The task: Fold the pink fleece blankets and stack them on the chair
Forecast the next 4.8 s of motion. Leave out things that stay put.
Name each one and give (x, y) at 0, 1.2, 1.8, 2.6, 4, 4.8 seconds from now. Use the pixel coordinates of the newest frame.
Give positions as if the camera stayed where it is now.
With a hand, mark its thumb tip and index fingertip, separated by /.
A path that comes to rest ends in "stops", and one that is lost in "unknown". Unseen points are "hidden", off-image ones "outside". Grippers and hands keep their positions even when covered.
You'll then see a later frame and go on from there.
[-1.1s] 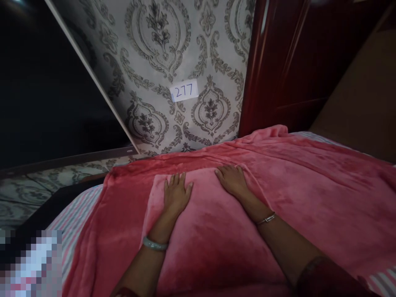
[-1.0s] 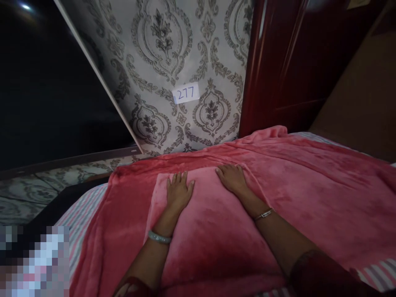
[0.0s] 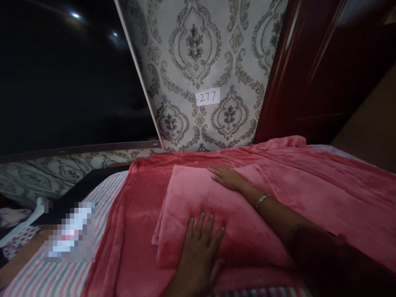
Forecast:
left hand: (214, 256)/(225, 227) (185, 243)/(187, 219) (207, 247)/(213, 223) (272, 275)/(280, 241) (186, 239)/(186, 217) (186, 231)/(186, 214)
right hand: (211, 176)/(207, 168) (178, 180)/(175, 172) (222, 196)/(212, 183) (234, 170)/(230, 165) (176, 192)/(171, 182) (234, 204)/(229, 186)

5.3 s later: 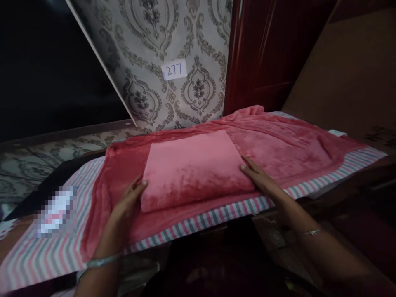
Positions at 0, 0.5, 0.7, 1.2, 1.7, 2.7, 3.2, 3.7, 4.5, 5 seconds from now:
folded pink fleece blanket: (195, 167) (195, 166) (195, 165) (180, 138) (186, 167) (181, 169) stops
right hand: (239, 165)/(240, 156) (236, 158)/(231, 157) (232, 154)/(227, 152) (226, 126)/(225, 112) (222, 155)/(220, 151) (191, 143)/(192, 139) (187, 151)/(183, 144) (187, 148)/(183, 142) (162, 164)/(156, 158) (159, 154)/(157, 146)

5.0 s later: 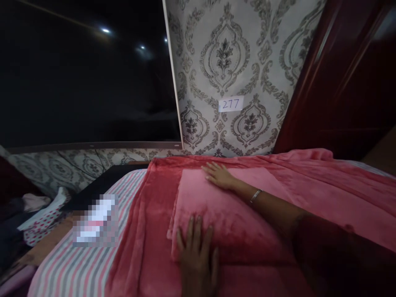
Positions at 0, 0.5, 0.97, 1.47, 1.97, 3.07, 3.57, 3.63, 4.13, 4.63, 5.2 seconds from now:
left hand: (210, 246)/(211, 226) (195, 242)/(196, 219) (197, 237)/(195, 218) (275, 262)/(285, 235) (280, 264)/(293, 239) (248, 190)/(251, 181) (231, 172)/(229, 167) (230, 172)/(227, 165) (210, 180)/(211, 171) (207, 190)/(203, 180) (186, 220)/(179, 216)
right hand: (203, 180)/(200, 170) (185, 184)/(181, 176) (194, 186)/(189, 172) unknown

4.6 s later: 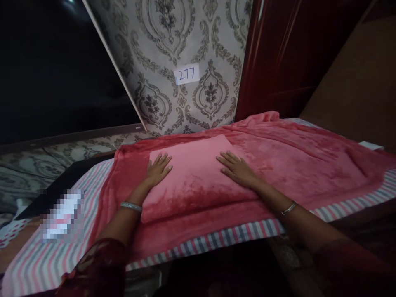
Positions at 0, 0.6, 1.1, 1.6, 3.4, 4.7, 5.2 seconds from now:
folded pink fleece blanket: (195, 175) (195, 175) (193, 175) (192, 175) (204, 175) hidden (200, 185)
left hand: (172, 166)/(169, 158) (148, 194)/(146, 193) (152, 212)/(145, 210) unknown
right hand: (219, 168)/(215, 157) (263, 183)/(260, 185) (256, 192)/(256, 188) (251, 191)/(255, 191) unknown

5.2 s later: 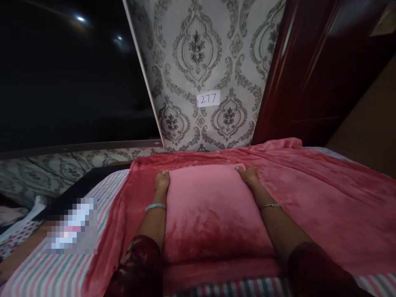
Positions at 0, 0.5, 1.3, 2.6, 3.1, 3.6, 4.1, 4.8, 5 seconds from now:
folded pink fleece blanket: (212, 210) (207, 195) (217, 204) (208, 205) (208, 205) (205, 207) (207, 207) (208, 208) (211, 210)
right hand: (236, 168)/(239, 168) (243, 152)/(242, 151) (292, 247)/(279, 232) (228, 220)/(222, 199) (302, 226)/(292, 220) (286, 228)/(283, 225) (288, 233)/(289, 237) (281, 217)/(283, 223) (271, 207)/(275, 212)

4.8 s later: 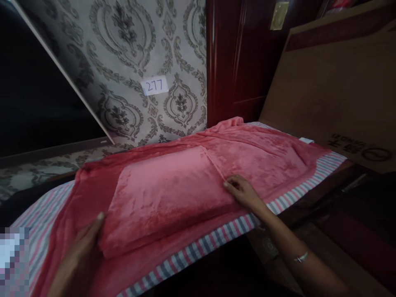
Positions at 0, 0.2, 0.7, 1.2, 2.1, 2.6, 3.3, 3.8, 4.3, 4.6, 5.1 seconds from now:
folded pink fleece blanket: (167, 196) (169, 197) (168, 195) (175, 192) (172, 195) stops
right hand: (223, 183)/(226, 188) (217, 178)/(221, 182) (208, 164)/(215, 169) (206, 160)/(207, 157) (177, 172)/(175, 162) (190, 160)/(189, 152) (177, 157)/(179, 157) (130, 203)/(120, 194) (162, 162)/(166, 160) (175, 166)/(175, 159) (182, 185)/(179, 171)

